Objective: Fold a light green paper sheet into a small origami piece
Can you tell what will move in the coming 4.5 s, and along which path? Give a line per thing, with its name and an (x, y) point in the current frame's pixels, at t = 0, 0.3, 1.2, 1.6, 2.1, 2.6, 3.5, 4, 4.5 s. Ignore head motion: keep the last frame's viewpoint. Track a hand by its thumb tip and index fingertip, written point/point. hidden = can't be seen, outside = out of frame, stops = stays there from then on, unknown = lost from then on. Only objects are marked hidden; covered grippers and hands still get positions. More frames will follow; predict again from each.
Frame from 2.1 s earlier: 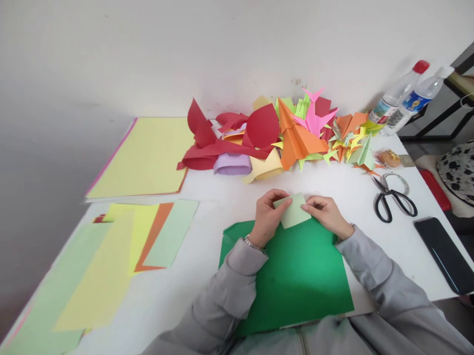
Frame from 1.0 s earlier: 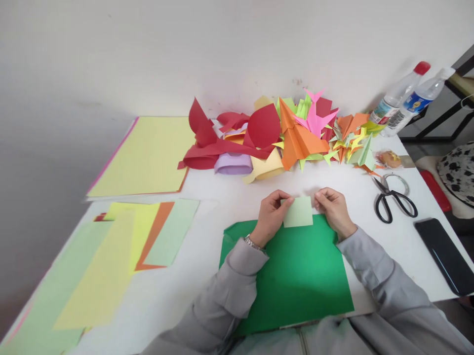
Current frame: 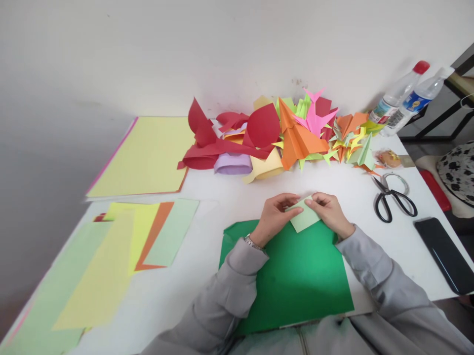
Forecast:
small folded light green paper: (304, 215) (303, 223) (294, 214) (296, 212) (297, 211) (295, 208) (299, 214) (302, 224) (297, 215)
left hand: (304, 209)/(300, 199) (307, 212)/(301, 212) (292, 197)/(287, 199) (294, 198)/(288, 200) (292, 197)/(287, 200) (288, 194)/(284, 198) (298, 202)/(297, 204) (305, 209)/(304, 215) (298, 202)/(297, 206)

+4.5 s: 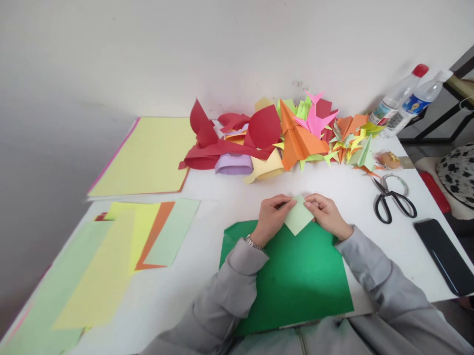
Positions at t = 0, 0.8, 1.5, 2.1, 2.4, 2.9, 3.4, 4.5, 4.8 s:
small folded light green paper: (298, 216) (296, 219) (303, 216) (304, 221) (301, 228) (297, 220) (286, 205) (311, 205) (307, 201)
left hand: (298, 202)/(298, 206) (304, 209)/(302, 210) (299, 203)/(294, 207) (298, 205)/(290, 211) (309, 215)/(305, 219) (301, 205)/(299, 211) (281, 190)/(279, 196) (303, 209)/(303, 202) (300, 203)/(297, 201)
right hand: (305, 204)/(304, 206) (304, 207)/(308, 215) (310, 201)/(313, 210) (311, 202)/(321, 213) (305, 208)/(319, 218) (302, 212)/(317, 220) (303, 211)/(314, 221) (322, 189)/(325, 204) (309, 202)/(312, 203)

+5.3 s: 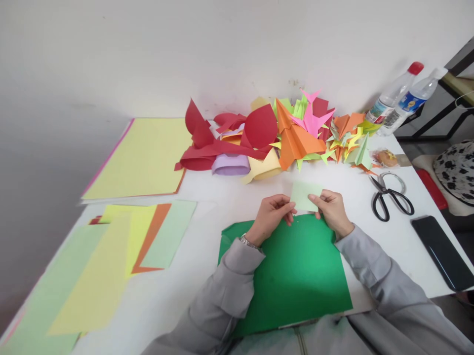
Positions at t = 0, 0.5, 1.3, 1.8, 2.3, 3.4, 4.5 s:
small folded light green paper: (305, 197) (302, 196) (298, 196) (298, 197) (303, 205) (308, 209) (310, 218)
left hand: (298, 204)/(293, 208) (294, 201)/(289, 205) (306, 209)/(304, 225) (306, 213)/(302, 226) (311, 222)/(299, 237) (311, 218)/(300, 234) (303, 207)/(299, 219)

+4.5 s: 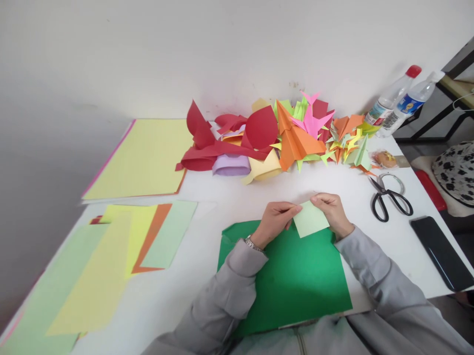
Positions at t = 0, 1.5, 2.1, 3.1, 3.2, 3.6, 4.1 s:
left hand: (303, 208)/(299, 220) (302, 208)/(300, 211) (302, 206)/(293, 211) (300, 206)/(288, 214) (300, 207)/(288, 215) (301, 207)/(287, 215) (304, 212)/(292, 216)
right hand: (311, 198)/(310, 207) (303, 207)/(303, 209) (302, 205)/(305, 207) (309, 196)/(308, 203) (308, 198)/(307, 204) (305, 201)/(306, 205) (306, 202)/(310, 209)

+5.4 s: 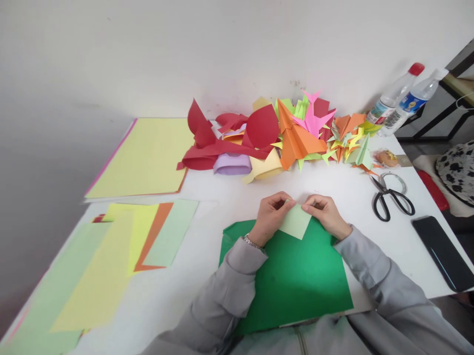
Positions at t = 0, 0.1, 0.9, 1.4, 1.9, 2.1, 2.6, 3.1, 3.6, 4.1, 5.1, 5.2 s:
small folded light green paper: (295, 221) (293, 219) (299, 202) (292, 200) (294, 200) (295, 199) (298, 191) (299, 193) (296, 190) (296, 198) (320, 203) (322, 214)
left hand: (296, 201)/(292, 208) (294, 199)/(290, 206) (291, 196)/(289, 188) (287, 193)/(285, 184) (289, 194)/(289, 186) (290, 193)/(290, 184) (297, 203)/(288, 175) (304, 212)/(291, 177) (300, 206)/(289, 175) (306, 216)/(296, 180) (281, 198)/(304, 212) (284, 197)/(307, 215)
right hand: (303, 207)/(306, 211) (303, 206)/(308, 211) (313, 195)/(316, 202) (311, 199)/(310, 196) (312, 200)/(310, 191) (311, 202)/(309, 189) (313, 200)/(311, 188) (314, 194)/(310, 180) (307, 195)/(311, 177) (303, 208)/(304, 189) (324, 184)/(321, 185) (315, 191)/(314, 190)

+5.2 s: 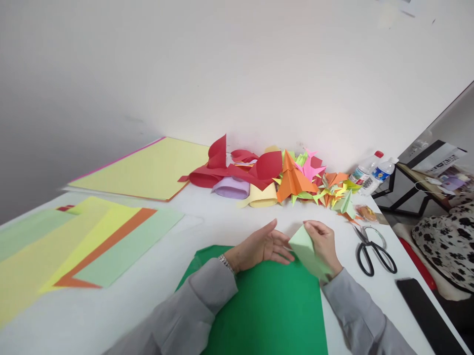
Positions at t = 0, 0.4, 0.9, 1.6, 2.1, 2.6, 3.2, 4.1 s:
small folded light green paper: (309, 252) (295, 259) (281, 219) (286, 219) (291, 229) (291, 230) (289, 229) (288, 224)
left hand: (277, 220)/(294, 245) (292, 245)/(290, 251) (278, 218)/(275, 214) (289, 232)/(292, 223) (296, 244)/(294, 233) (296, 242)/(295, 235) (293, 238)/(294, 237) (292, 234)/(292, 238)
right hand: (305, 225)/(304, 226) (310, 224)/(308, 219) (288, 249)/(285, 230) (293, 237)/(293, 238) (296, 233)/(301, 226) (296, 233)/(300, 229) (299, 230)/(299, 235) (299, 231)/(299, 233)

